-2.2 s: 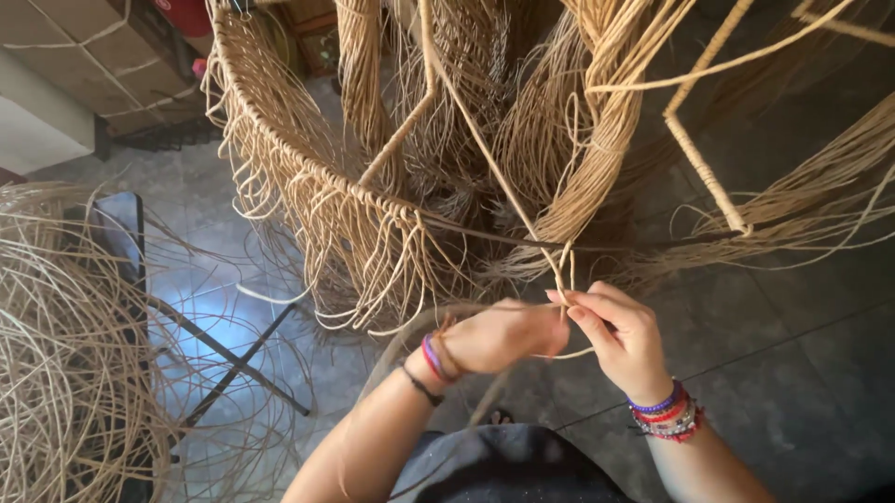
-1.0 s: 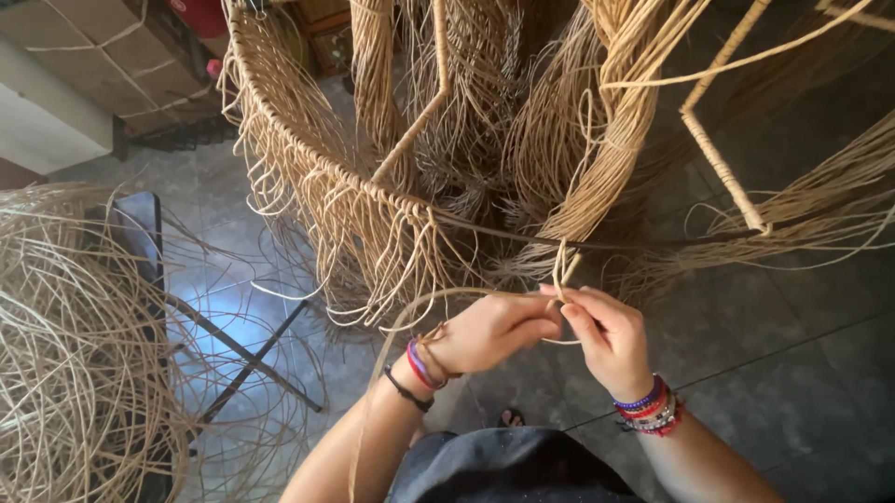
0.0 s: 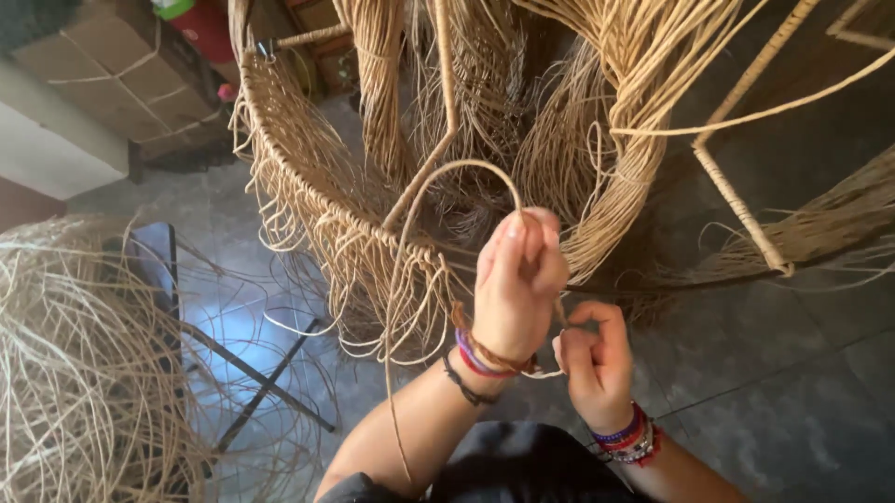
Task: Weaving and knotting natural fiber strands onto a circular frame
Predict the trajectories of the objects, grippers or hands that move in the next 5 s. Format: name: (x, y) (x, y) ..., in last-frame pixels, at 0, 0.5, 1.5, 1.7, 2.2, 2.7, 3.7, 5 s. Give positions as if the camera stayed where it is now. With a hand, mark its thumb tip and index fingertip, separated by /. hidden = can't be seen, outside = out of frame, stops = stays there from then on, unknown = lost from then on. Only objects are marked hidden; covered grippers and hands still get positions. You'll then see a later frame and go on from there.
tan fiber strand: (520, 224) (487, 183) (508, 211) (464, 193) (488, 260) (501, 321) (397, 288) hidden
left hand: (519, 223)/(525, 266) (473, 178)/(483, 229) (501, 209)/(518, 265) (448, 185)/(468, 249) (493, 284)/(507, 321) (479, 332)/(490, 376) (425, 341)/(423, 337) outside
right hand: (570, 335)/(570, 329) (562, 346)/(550, 340) (552, 305)/(552, 342) (536, 309)/(543, 355) (547, 325)/(539, 349) (568, 320)/(569, 299) (501, 316)/(492, 278) (25, 472)/outside

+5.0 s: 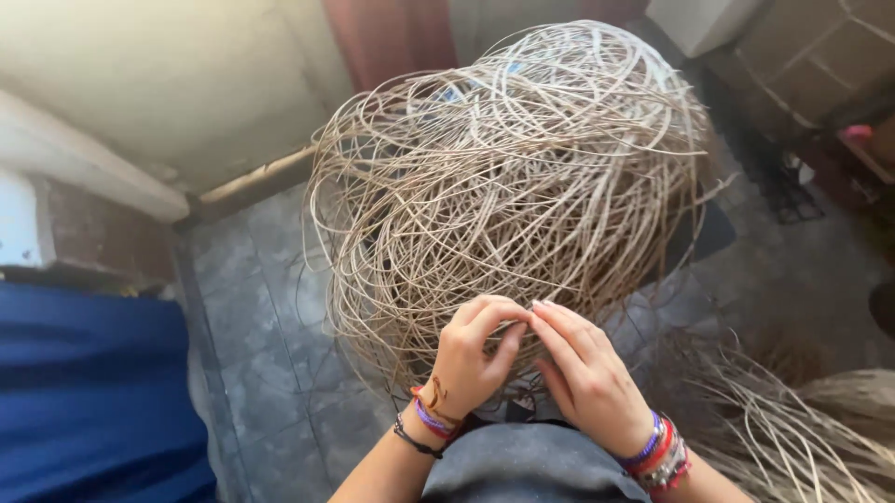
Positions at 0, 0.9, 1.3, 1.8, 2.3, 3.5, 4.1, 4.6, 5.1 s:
tan fiber strand: hidden (495, 273) (484, 281) (425, 284) (458, 319) (463, 327) (474, 334) (438, 329) (416, 355)
left hand: (521, 325)/(527, 320) (454, 314)/(460, 309) (453, 309)/(462, 302) (432, 279)/(439, 298) (433, 297)/(442, 314) (433, 270)/(439, 282) (466, 321)/(485, 327) (424, 307)/(435, 321) (414, 321)/(429, 337)
right hand: (540, 361)/(533, 318) (500, 285)/(503, 248) (520, 323)/(512, 303) (454, 374)/(432, 362) (482, 332)/(465, 319) (492, 367)/(485, 396) (486, 346)/(475, 373) (449, 353)/(439, 369) (414, 372)/(410, 380)

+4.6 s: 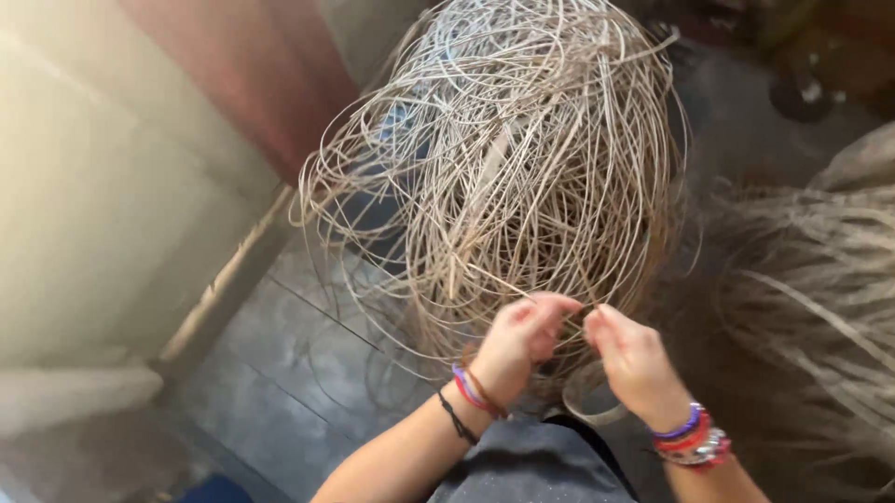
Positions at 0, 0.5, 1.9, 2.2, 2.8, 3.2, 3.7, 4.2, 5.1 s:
tan fiber strand: (573, 310) (568, 345) (569, 337) (571, 354) (581, 334) (603, 335) hidden hidden hidden
left hand: (551, 298)/(566, 304) (549, 317)/(567, 322) (563, 300)/(570, 315) (547, 265)/(556, 276) (571, 268)/(579, 274) (565, 281)/(579, 284) (558, 323)/(581, 332) (472, 171)/(474, 156) (542, 259)/(547, 257)
right hand: (597, 324)/(594, 344) (579, 361)/(574, 371) (575, 367)/(566, 359) (591, 401)/(583, 421) (587, 373)/(573, 379) (613, 371)/(601, 364) (601, 320)/(615, 280) (538, 250)/(531, 210) (554, 200)/(543, 188)

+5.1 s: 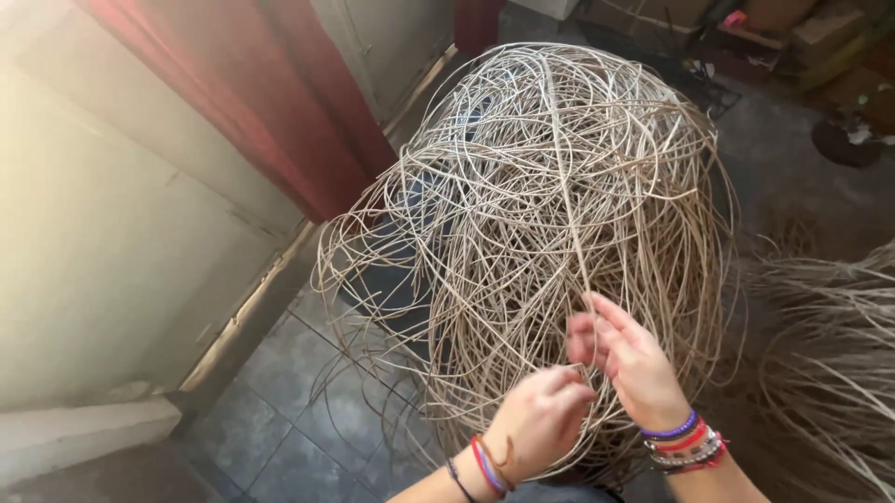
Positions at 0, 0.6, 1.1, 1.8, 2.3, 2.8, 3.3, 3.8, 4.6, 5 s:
tan fiber strand with a flat tip: (580, 265) (604, 386) (655, 486) outside outside outside outside outside outside outside
left hand: (589, 400)/(594, 396) (588, 389)/(609, 364) outside (663, 473)/(669, 482) outside (652, 452)/(652, 464) (642, 485)/outside outside outside outside
right hand: (600, 321)/(586, 298) (648, 487)/(621, 483) outside outside outside/(673, 494) outside outside outside outside outside

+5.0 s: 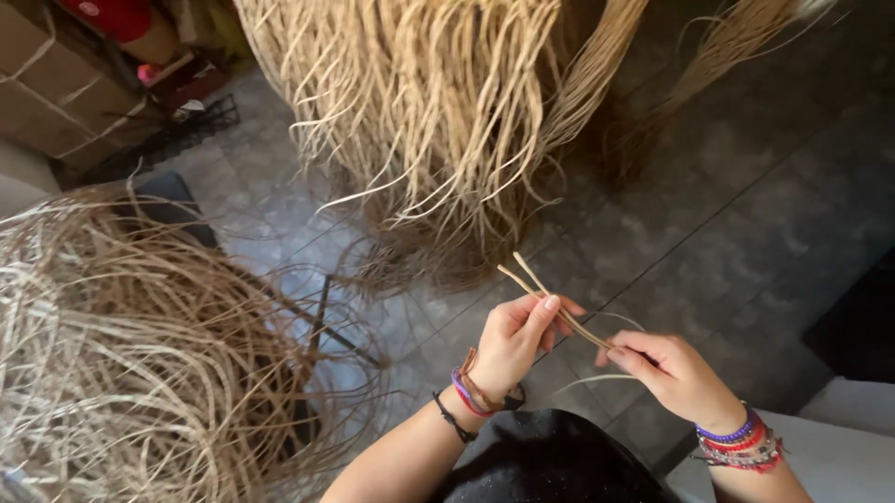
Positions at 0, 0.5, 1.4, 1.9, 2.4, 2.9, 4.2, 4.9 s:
tan fiber strand with a flat tip: (594, 340) (650, 291) (615, 171) (636, 135) (645, 127) (667, 118) (675, 25) (707, 2)
left hand: (557, 300)/(581, 313) (632, 287)/(604, 285) (523, 203)/(515, 204) (562, 193)/(562, 194) (592, 180)/(590, 183) (641, 143)/(634, 148) (664, 69)/(651, 86) outside
right hand: (612, 349)/(601, 370) (673, 303)/(661, 306) (709, 171)/(699, 184) (703, 106)/(704, 123) (701, 97)/(698, 110) (704, 103)/(703, 112) (723, 33)/outside (724, 27)/(720, 17)

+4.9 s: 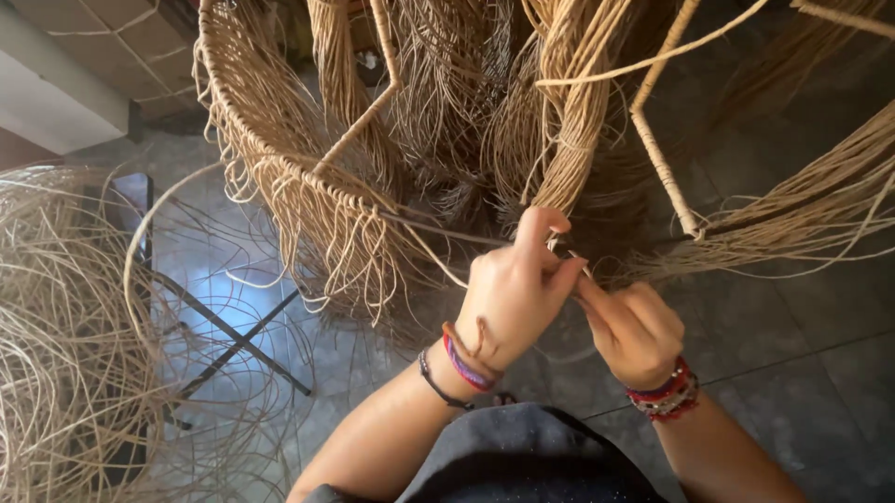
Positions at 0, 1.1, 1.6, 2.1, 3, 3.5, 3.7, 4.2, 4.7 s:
tan fiber strand with a flat tip: (566, 258) (557, 283) (566, 293) (563, 297) (561, 295) (554, 307) (531, 313) (457, 232) (423, 157)
left hand: (572, 265)/(560, 236) (558, 355)/(553, 296) (502, 344)/(494, 326) (536, 335)/(545, 304) (562, 322)/(571, 291) (549, 322)/(541, 314) (497, 335)/(501, 292) (445, 215)/(482, 242) (415, 137)/(425, 195)
right hand: (587, 287)/(583, 277) (562, 305)/(552, 292) (580, 308)/(572, 296) (578, 306)/(566, 301) (576, 313)/(559, 316) (570, 321)/(556, 326) (552, 321)/(538, 327) (512, 305)/(516, 297) (509, 311)/(506, 292)

